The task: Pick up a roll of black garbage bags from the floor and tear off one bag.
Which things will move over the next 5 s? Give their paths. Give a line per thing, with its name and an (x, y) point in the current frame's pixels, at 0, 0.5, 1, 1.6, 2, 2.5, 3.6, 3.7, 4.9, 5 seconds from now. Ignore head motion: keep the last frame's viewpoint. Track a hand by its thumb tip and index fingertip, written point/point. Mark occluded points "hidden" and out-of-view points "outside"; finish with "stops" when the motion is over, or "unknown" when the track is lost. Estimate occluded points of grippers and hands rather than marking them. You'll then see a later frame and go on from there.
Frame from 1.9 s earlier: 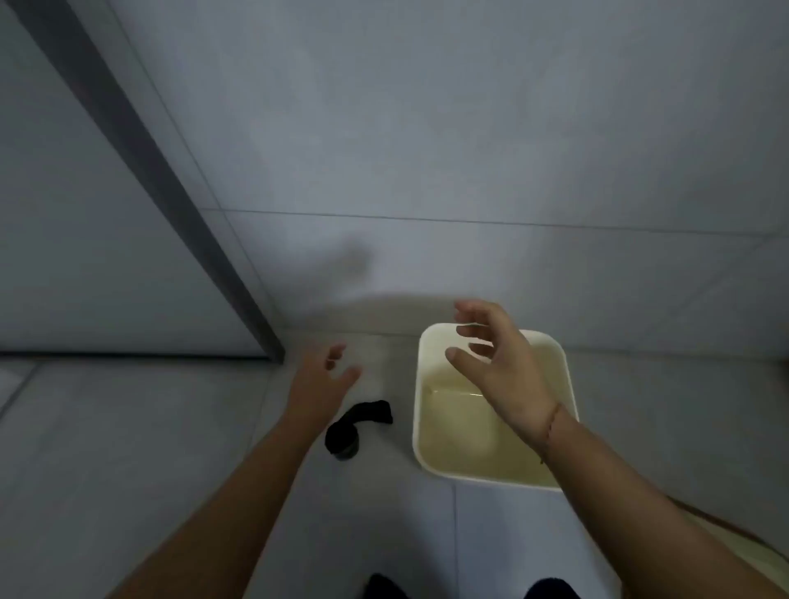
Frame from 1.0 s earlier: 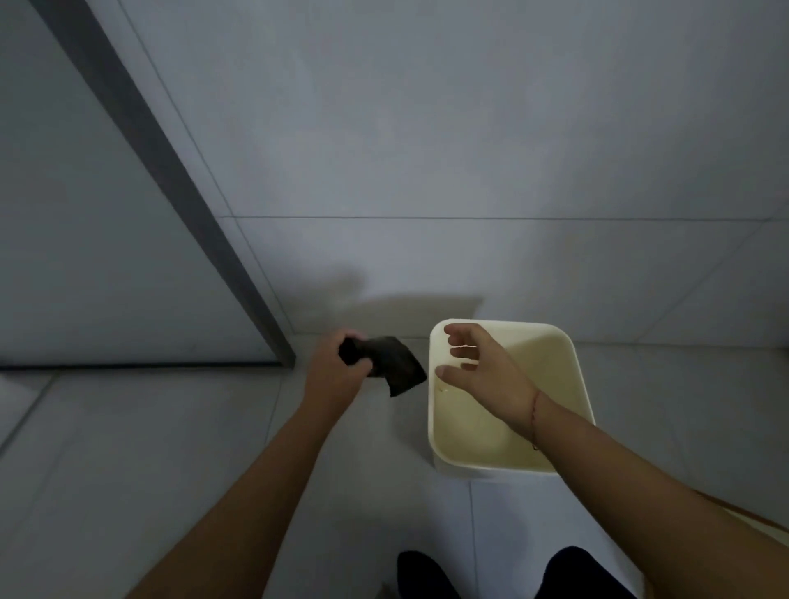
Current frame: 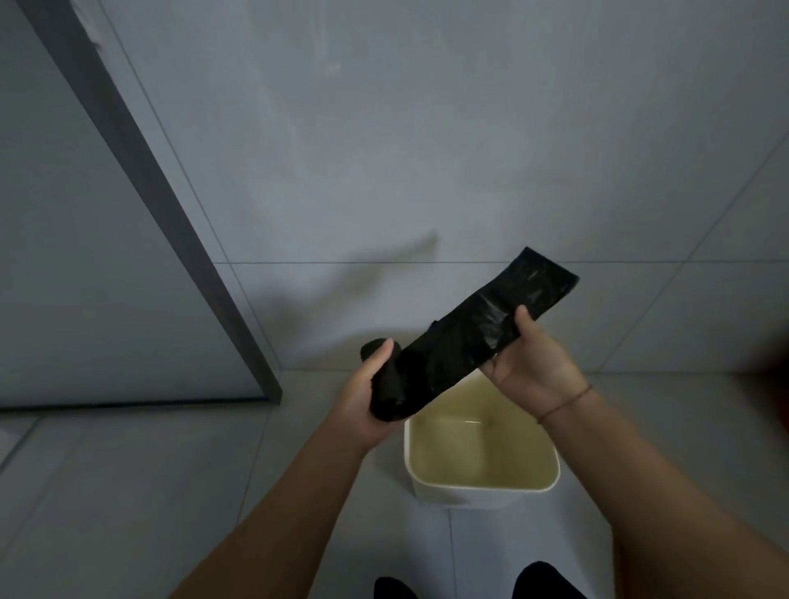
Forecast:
roll of black garbage bags: (385, 378) (339, 405) (395, 385) (373, 379) (370, 387) (377, 397) (386, 379) (384, 375) (395, 320) (394, 316)
single black garbage bag: (483, 324) (516, 319) (473, 354) (505, 332) (510, 340) (520, 340) (492, 428) (494, 421) (511, 354) (513, 347)
left hand: (399, 345)/(427, 347) (354, 374)/(372, 377) (420, 359)/(439, 355) (390, 366)/(401, 356) (384, 371)/(400, 357) (398, 386)/(408, 379) (426, 380)/(417, 352) (425, 378)/(415, 348) (435, 302)/(411, 277) (436, 291)/(411, 269)
right hand: (515, 306)/(476, 302) (620, 271)/(583, 263) (455, 356)/(422, 357) (575, 299)/(538, 297) (593, 309)/(554, 302) (606, 304)/(569, 290) (447, 374)/(444, 393) (456, 370)/(456, 380) (492, 292)/(490, 311) (501, 284)/(496, 300)

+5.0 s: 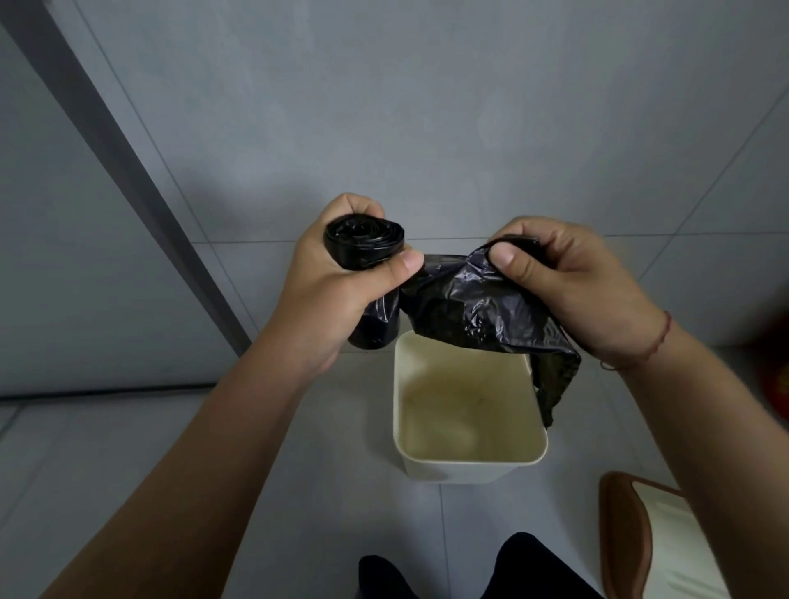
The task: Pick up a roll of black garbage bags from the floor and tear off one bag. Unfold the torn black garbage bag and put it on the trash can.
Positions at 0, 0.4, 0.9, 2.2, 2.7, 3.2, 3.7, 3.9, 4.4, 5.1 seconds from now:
roll of black garbage bags: (369, 274) (393, 284) (389, 320) (345, 290) (318, 329) (341, 423) (349, 438) (345, 460) stops
single black garbage bag: (499, 314) (501, 322) (502, 345) (480, 380) (502, 376) (483, 393) (469, 387) (463, 370) (527, 288) (466, 391)
left hand: (419, 258)/(392, 233) (444, 265)/(422, 238) (442, 301)/(437, 302) (372, 251)/(376, 252) (316, 287)/(318, 300) (335, 425)/(332, 416) (359, 463)/(338, 411) (376, 375)/(355, 355) (405, 390)/(402, 396) (446, 267)/(449, 277)
right hand: (487, 248)/(482, 265) (459, 260)/(456, 281) (455, 277)/(454, 310) (483, 294)/(480, 306) (509, 268)/(503, 268) (493, 278)/(486, 278) (479, 276)/(471, 275) (498, 237)/(487, 235) (698, 138)/(646, 142) (503, 319)/(451, 358)

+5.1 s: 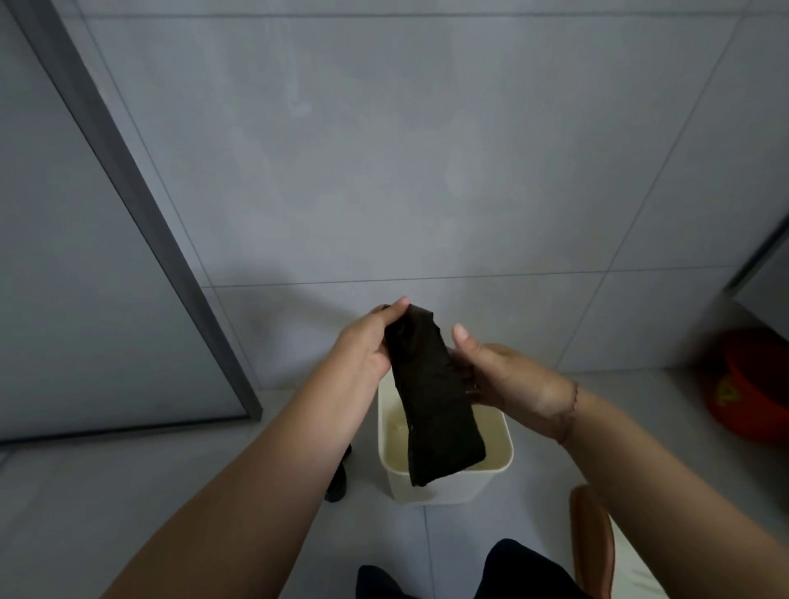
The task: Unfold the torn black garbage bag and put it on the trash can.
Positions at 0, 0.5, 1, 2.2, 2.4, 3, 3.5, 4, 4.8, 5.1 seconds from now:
single black garbage bag: (432, 395) (472, 338) (431, 394) (429, 369) (427, 361) (450, 350) (455, 347) (448, 347) (468, 337) (462, 350)
left hand: (414, 301)/(417, 308) (454, 307)/(469, 306) (451, 331)/(450, 329) (403, 288)/(411, 292) (413, 286)/(419, 291) (328, 277)/(349, 273) (395, 298)/(396, 320) (423, 325)/(433, 333) (449, 348)/(440, 342) (421, 391)/(419, 384)
right hand: (450, 333)/(418, 369) (467, 317)/(469, 337) (463, 274)/(476, 333) (504, 284)/(495, 298) (441, 294)/(441, 301) (536, 292)/(534, 288) (520, 269)/(536, 278) (485, 296)/(478, 307) (519, 289)/(499, 301) (523, 274)/(495, 288)

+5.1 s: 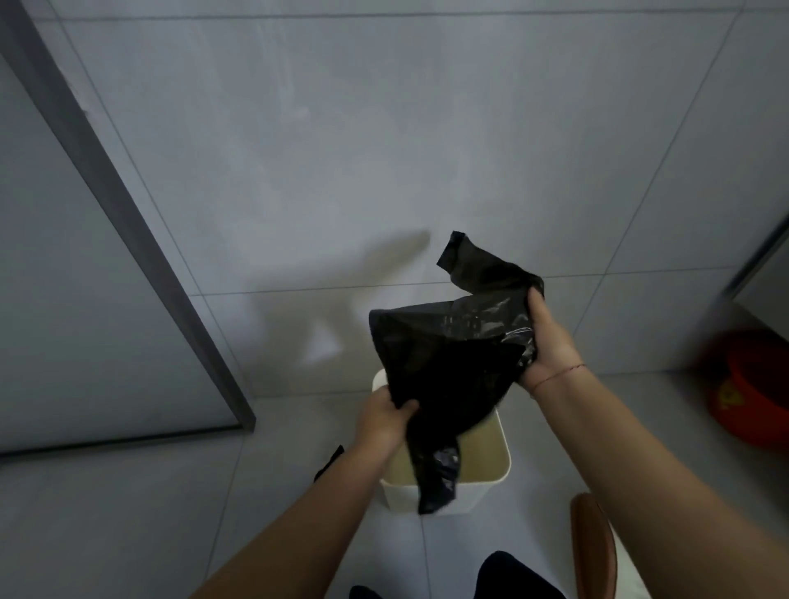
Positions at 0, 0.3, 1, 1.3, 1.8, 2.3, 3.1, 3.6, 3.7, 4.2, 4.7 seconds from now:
single black garbage bag: (456, 358) (458, 325) (440, 379) (453, 327) (432, 345) (436, 362) (429, 313) (434, 358) (435, 361) (426, 364) (429, 424)
left hand: (415, 401)/(413, 393) (365, 345)/(377, 359) (435, 308)/(461, 294) (417, 319)/(423, 320) (427, 329)/(437, 298) (440, 331)/(436, 326) (339, 330)/(334, 295) (322, 347)/(332, 343) (326, 343)/(338, 337) (330, 303)/(358, 325) (445, 372)/(422, 315)
right hand: (518, 279)/(489, 293) (548, 257)/(509, 264) (450, 305)/(441, 302) (467, 249)/(454, 261) (462, 266)/(436, 296) (441, 298)/(449, 292) (516, 314)/(508, 307) (552, 330)/(546, 327) (554, 336)/(548, 332) (509, 344)/(505, 334) (446, 340)/(442, 340)

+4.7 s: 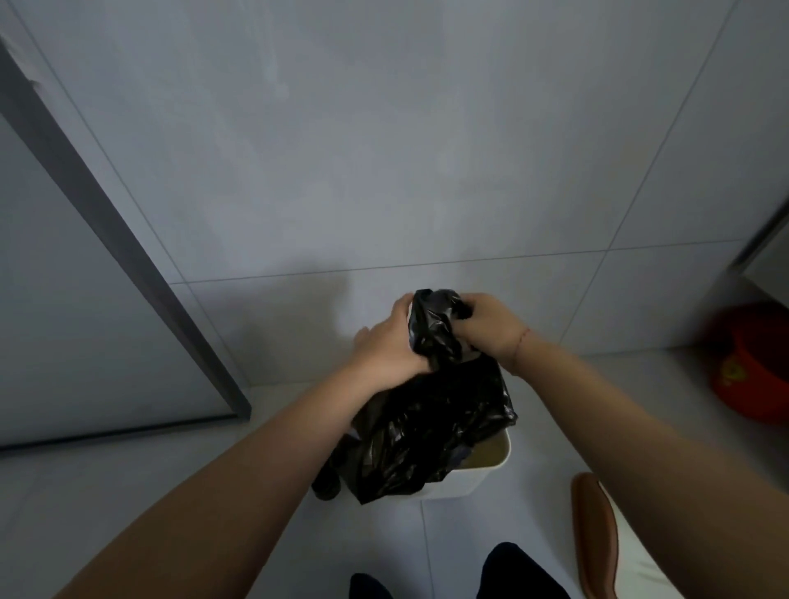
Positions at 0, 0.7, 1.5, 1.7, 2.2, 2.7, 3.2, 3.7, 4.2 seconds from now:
single black garbage bag: (425, 414) (433, 401) (432, 389) (438, 395) (434, 394) (433, 405) (427, 406) (429, 415) (432, 408)
left hand: (441, 360)/(416, 300) (375, 376)/(335, 325) (371, 365)/(385, 336) (375, 378)/(393, 354) (365, 365)/(388, 346) (368, 388)/(374, 379) (382, 446)/(370, 386) (387, 494)/(385, 394) (385, 500)/(375, 467)
right hand: (442, 325)/(438, 326) (520, 364)/(512, 352) (503, 351)/(484, 335) (506, 351)/(486, 356) (495, 344)/(485, 338) (493, 380)/(482, 369) (503, 404)/(496, 406) (492, 455)/(464, 384) (497, 463)/(487, 425)

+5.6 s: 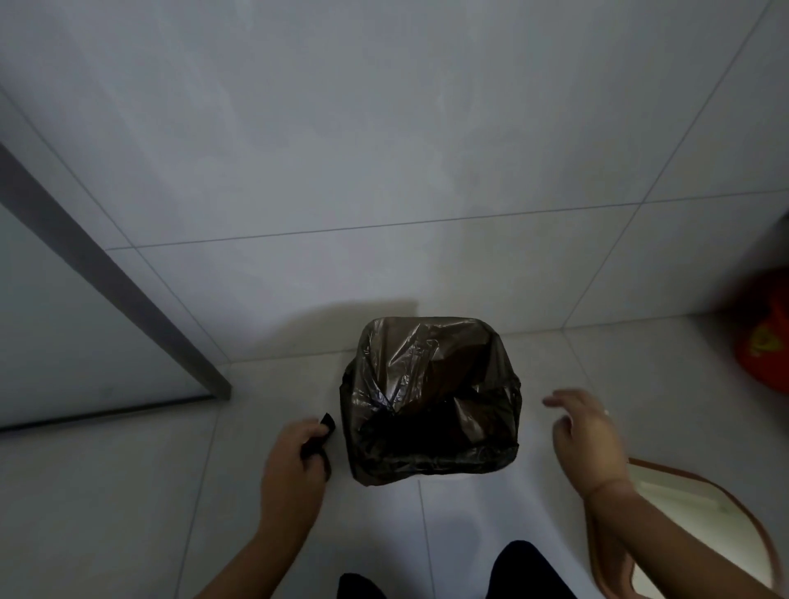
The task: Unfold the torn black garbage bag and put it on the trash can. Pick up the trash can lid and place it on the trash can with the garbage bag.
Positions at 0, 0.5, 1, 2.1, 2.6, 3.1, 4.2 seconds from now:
cream trash can lid with brown rim: (684, 531) (684, 531) (684, 531) (684, 531) (684, 531) (719, 547) (703, 380)
left hand: (311, 459)/(327, 431) (380, 387)/(379, 349) (391, 359)/(401, 330) (381, 411)/(376, 372) (542, 474)/(560, 453) (663, 501)/(645, 468) (630, 375)/(608, 330)
right hand: (566, 424)/(545, 405) (439, 444)/(450, 417) (454, 437)/(448, 420) (437, 436)/(440, 406) (631, 487)/(631, 450) (708, 509)/(718, 468) (776, 345)/(762, 344)

